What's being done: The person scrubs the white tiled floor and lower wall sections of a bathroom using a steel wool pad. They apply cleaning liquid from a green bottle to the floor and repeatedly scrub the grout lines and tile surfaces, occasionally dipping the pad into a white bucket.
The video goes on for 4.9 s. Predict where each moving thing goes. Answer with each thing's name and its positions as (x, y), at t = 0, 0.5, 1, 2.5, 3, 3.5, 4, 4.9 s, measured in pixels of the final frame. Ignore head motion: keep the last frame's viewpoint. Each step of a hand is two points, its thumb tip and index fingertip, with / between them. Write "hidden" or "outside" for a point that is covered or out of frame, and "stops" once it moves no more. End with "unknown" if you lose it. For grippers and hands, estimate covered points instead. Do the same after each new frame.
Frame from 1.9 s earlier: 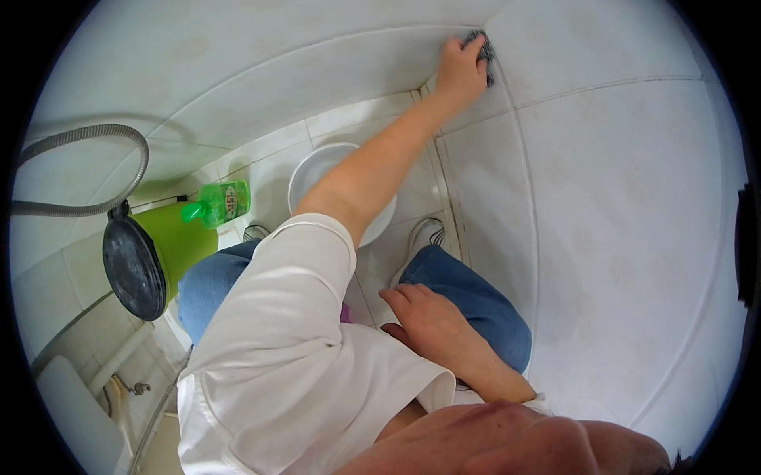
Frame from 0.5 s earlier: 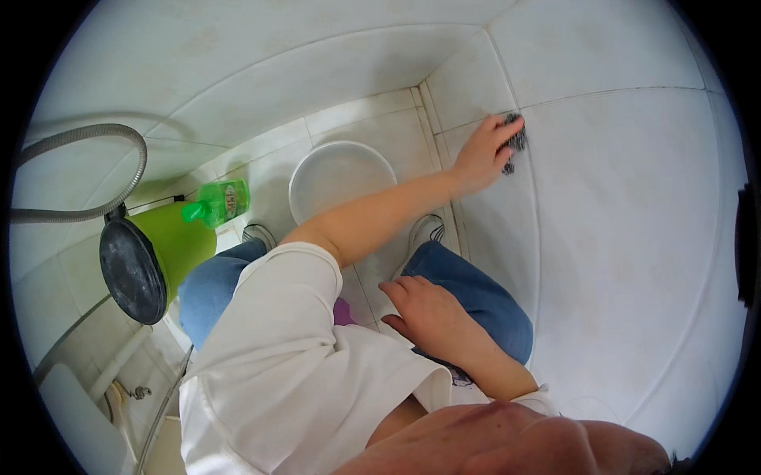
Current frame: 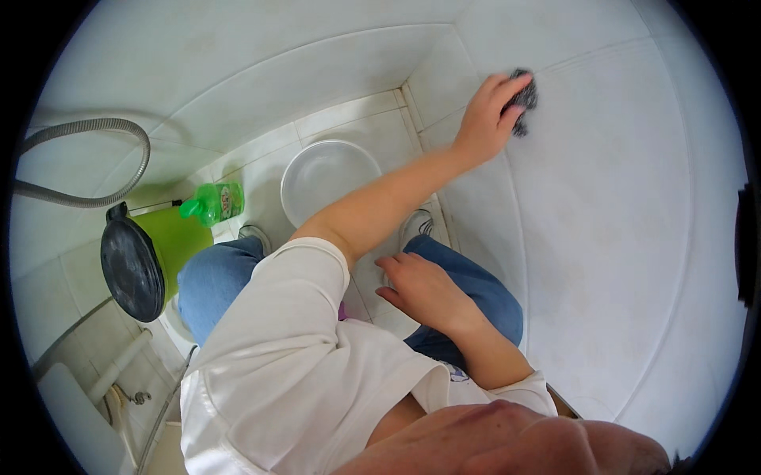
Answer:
steel wool pad: (522, 96) (581, 34) (606, 24) (433, 171) (391, 142) (391, 129) (397, 132) (398, 139)
left hand: (516, 107)/(518, 80) (576, 45)/(572, 26) (599, 33)/(602, 18) (431, 194)/(428, 145) (387, 157)/(375, 112) (388, 143)/(373, 100) (393, 145)/(378, 102) (394, 156)/(380, 109)
right hand: (385, 292)/(384, 265) (375, 291)/(381, 272) (379, 277)/(386, 257) (448, 172)/(464, 159) (450, 157)/(450, 145) unknown

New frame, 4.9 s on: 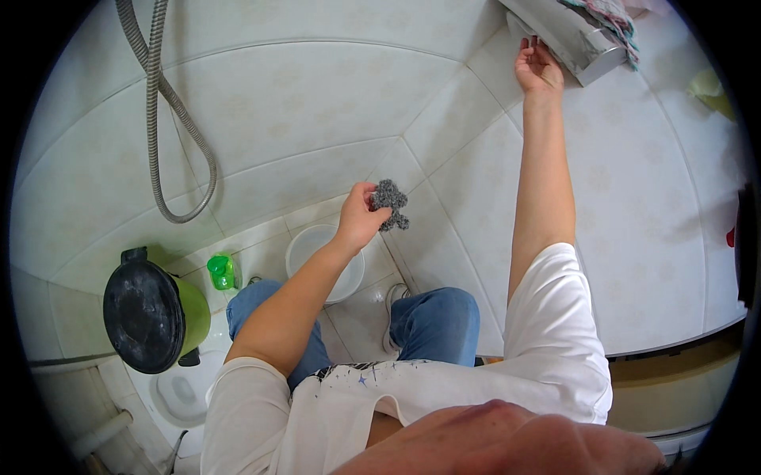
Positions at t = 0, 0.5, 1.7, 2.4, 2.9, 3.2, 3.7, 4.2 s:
steel wool pad: (389, 202) (390, 204) (394, 207) (397, 209) (395, 199) (412, 209) (518, 109) (477, 66)
white toilet paper sheet: (523, 31) (526, 40) (544, 46) (541, 47) hidden hidden hidden (559, 57)
left hand: (389, 210)/(376, 188) (389, 211)/(378, 189) (395, 214)/(384, 192) (396, 216)/(385, 195) (395, 207)/(382, 186) (412, 208)/(400, 186) (416, 201)/(402, 176) (411, 204)/(403, 190)
right hand: (533, 46)/(537, 40) (528, 56)/(524, 47) (546, 51)/(541, 46) (549, 52)/(551, 42) (420, 159)/(415, 155) (408, 195)/(406, 187) (508, 119)/(514, 105) (477, 74)/(477, 67)

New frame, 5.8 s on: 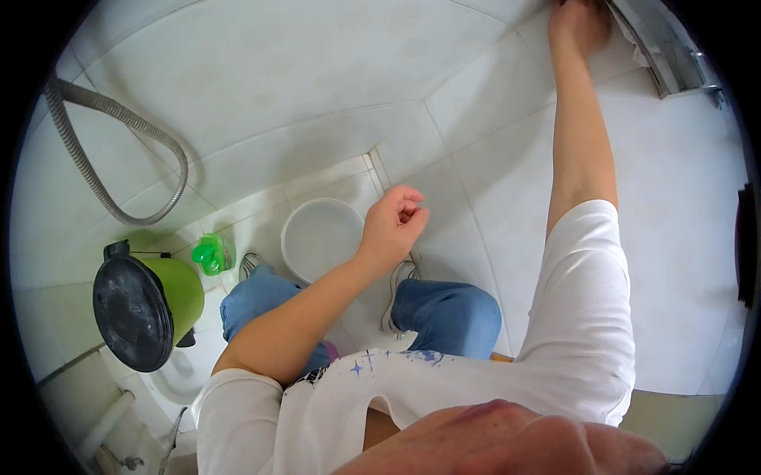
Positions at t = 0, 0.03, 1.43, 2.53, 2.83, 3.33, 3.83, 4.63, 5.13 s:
steel wool pad: (564, 2) (557, 3) outside (563, 2) outside outside (557, 1) outside (494, 48)
left hand: (421, 214)/(417, 200) (421, 215)/(417, 201) (411, 220)/(407, 206) (406, 215)/(403, 205) (406, 216)/(403, 207) (404, 219)/(400, 209) (410, 229)/(408, 220) (414, 229)/(412, 220) (403, 217)/(399, 205)
right hand: (564, 0)/outside outside outside/(586, 2) (559, 5)/(581, 13) outside outside/(577, 1) (553, 8)/(567, 8) (544, 9)/(558, 12) (483, 56)/(507, 52)

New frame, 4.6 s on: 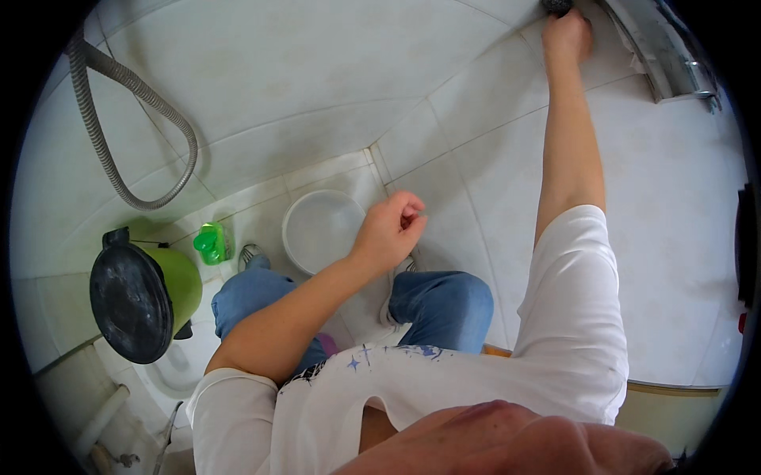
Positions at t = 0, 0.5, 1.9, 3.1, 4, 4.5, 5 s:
steel wool pad: (556, 6) (501, 49) (544, 10) (542, 4) (558, 5) (480, 55) (442, 80)
left hand: (422, 219)/(420, 210) (412, 206)/(408, 195) (417, 224)/(415, 215) (415, 225)/(414, 215) (409, 232)/(406, 221) (403, 228)/(400, 216) (411, 249)/(413, 234)
right hand: (551, 15)/(565, 18) (490, 56)/(513, 54) (554, 14)/(568, 5) (544, 16)/(554, 10) (569, 9)/(579, 14) (471, 60)/(494, 52) (441, 89)/(448, 76)

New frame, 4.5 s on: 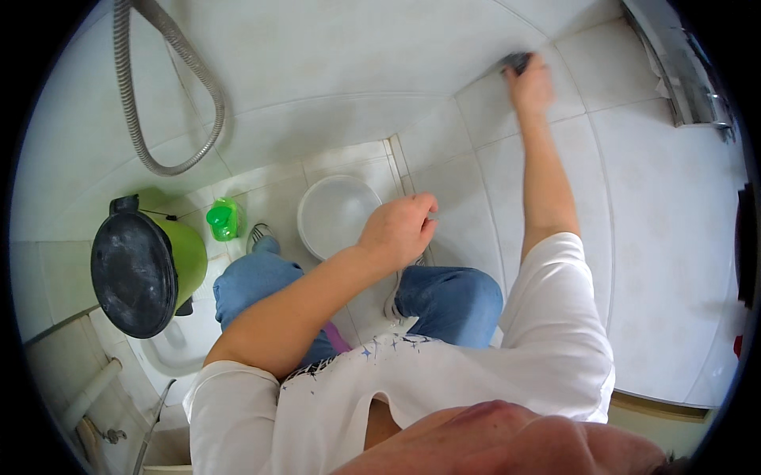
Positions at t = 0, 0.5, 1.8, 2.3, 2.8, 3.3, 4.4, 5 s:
steel wool pad: (516, 63) (476, 83) (593, 74) (592, 119) (587, 124) (560, 55) (539, 146) (497, 152)
left hand: (431, 224)/(429, 212) (436, 246)/(440, 231) (448, 246)/(447, 237) (460, 257)/(457, 248) (454, 248)/(450, 238) (439, 245)/(436, 235) (441, 256)/(439, 244) (425, 253)/(423, 241)
right hand: (508, 67)/(530, 62) (474, 92)/(482, 80) (593, 84)/(599, 67) (601, 129)/(598, 111) (593, 131)/(594, 120) (566, 67)/(568, 58) (544, 154)/(543, 137) (508, 152)/(508, 148)

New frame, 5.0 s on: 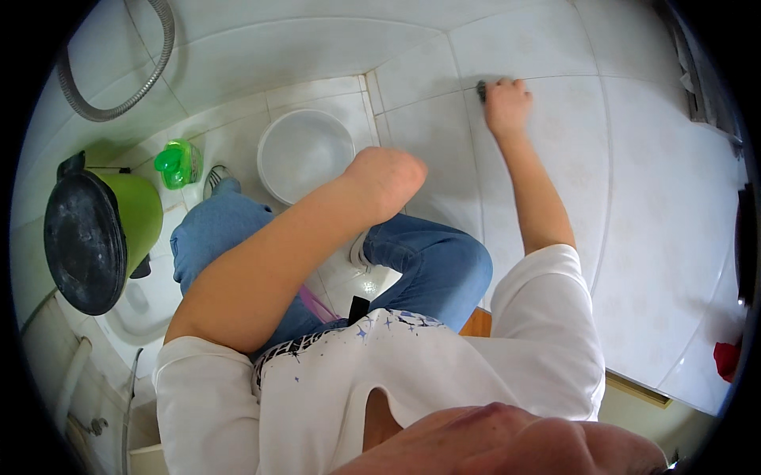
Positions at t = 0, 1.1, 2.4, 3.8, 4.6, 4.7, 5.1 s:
steel wool pad: (484, 91) (443, 158) (571, 63) (561, 78) (412, 136) (375, 143) (260, 171)
left hand: (400, 193)/(398, 179) (438, 176)/(435, 142) (579, 65)/(576, 59) (565, 80)/(562, 74) (421, 135)/(413, 129) (382, 139)/(374, 134) (286, 160)/(266, 150)
right hand: (496, 93)/(497, 88) (452, 157)/(442, 149) (438, 191)/(441, 182) (420, 197)/(421, 188) (422, 203)/(424, 193) (424, 208)/(426, 198) (416, 226)/(417, 209)

